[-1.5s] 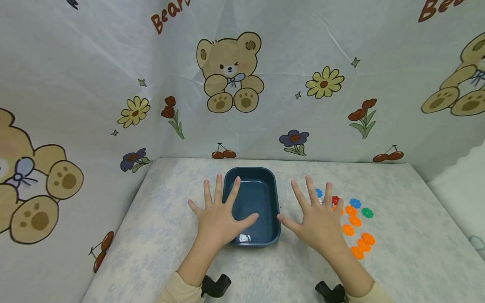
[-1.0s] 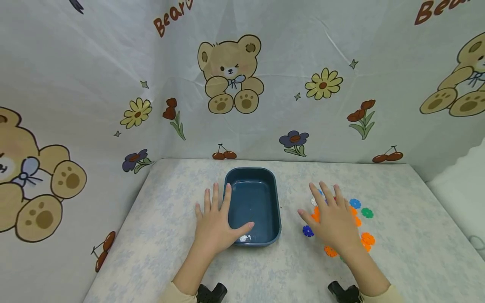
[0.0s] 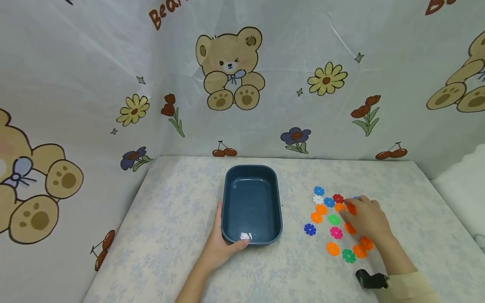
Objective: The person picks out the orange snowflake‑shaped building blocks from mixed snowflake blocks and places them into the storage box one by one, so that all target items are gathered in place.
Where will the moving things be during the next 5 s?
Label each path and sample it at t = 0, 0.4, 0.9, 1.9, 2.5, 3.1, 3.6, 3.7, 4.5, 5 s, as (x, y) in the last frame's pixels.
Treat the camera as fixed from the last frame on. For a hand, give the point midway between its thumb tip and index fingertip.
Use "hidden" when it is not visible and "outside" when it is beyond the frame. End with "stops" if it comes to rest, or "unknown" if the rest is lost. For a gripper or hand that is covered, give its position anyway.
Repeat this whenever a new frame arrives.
orange snowflake block: (340, 207) (340, 207) (336, 207) (253, 187) (243, 188) stops
right hand: (347, 210) (344, 211) (338, 208) (256, 187) (244, 189) (245, 187) (264, 183) (278, 184) (319, 222) (320, 221)

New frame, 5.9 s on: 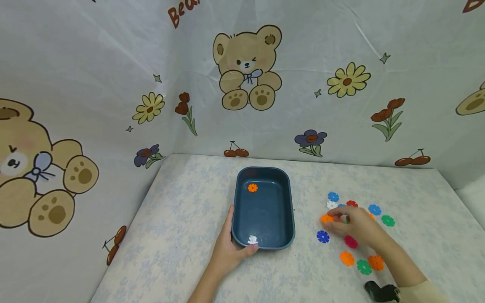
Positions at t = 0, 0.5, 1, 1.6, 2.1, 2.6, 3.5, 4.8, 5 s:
orange snowflake block: (327, 219) (295, 194) (258, 198) (251, 200) stops
right hand: (330, 223) (298, 198) (261, 201) (255, 204) (255, 199) (260, 199) (341, 221) (335, 220) (333, 219)

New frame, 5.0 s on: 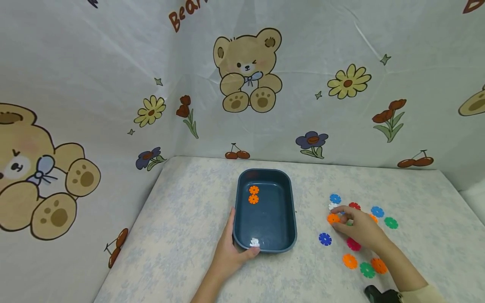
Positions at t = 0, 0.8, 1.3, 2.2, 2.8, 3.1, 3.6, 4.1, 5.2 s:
orange snowflake block: (333, 218) (311, 197) (264, 200) (252, 208) stops
right hand: (335, 221) (312, 199) (266, 202) (255, 213) (255, 212) (266, 205) (354, 215) (382, 236) (377, 235)

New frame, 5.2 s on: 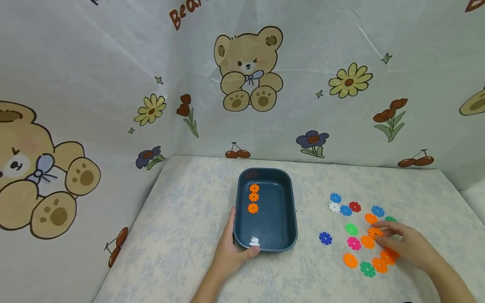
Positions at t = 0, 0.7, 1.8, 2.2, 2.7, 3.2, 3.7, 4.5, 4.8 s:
orange snowflake block: (375, 233) (334, 209) (253, 220) (251, 216) stops
orange snowflake block: (371, 218) (371, 218) (371, 218) (371, 218) (371, 218) (371, 219) (372, 219) (348, 209) (307, 205)
right hand: (378, 234) (338, 211) (257, 224) (256, 224) (267, 211) (351, 212) (378, 225) (352, 210) (311, 207)

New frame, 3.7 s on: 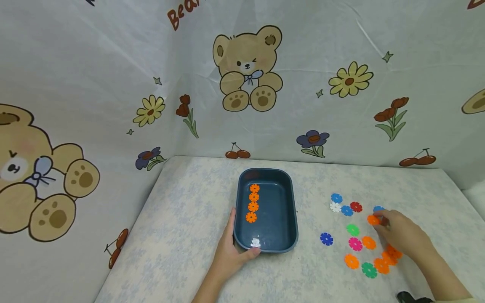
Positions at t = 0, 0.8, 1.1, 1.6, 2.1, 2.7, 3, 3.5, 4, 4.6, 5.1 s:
orange snowflake block: (374, 220) (349, 209) (307, 206) (257, 224) (250, 231) stops
orange snowflake block: (394, 252) (394, 252) (394, 252) (394, 252) (394, 252) (394, 252) (394, 252) (394, 252) (395, 246) (399, 247) (387, 230)
right hand: (380, 225) (353, 210) (312, 207) (259, 225) (253, 234) (277, 216) (323, 216) (390, 244) (397, 249) (398, 250) (389, 232)

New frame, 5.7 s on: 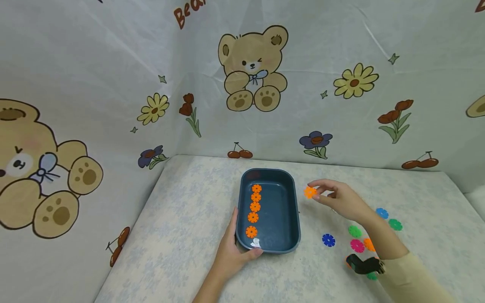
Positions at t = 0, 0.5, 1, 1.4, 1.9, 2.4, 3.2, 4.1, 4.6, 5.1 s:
orange snowflake block: (311, 192) (277, 183) (271, 187) stops
orange snowflake block: (392, 260) (392, 260) (392, 260) (392, 260) (392, 260) (392, 260) (392, 260) (392, 253) (397, 251) (382, 232)
right hand: (315, 193) (280, 182) (273, 184) (274, 187) (274, 186) (285, 177) (367, 231) (387, 248) (395, 253) (381, 236)

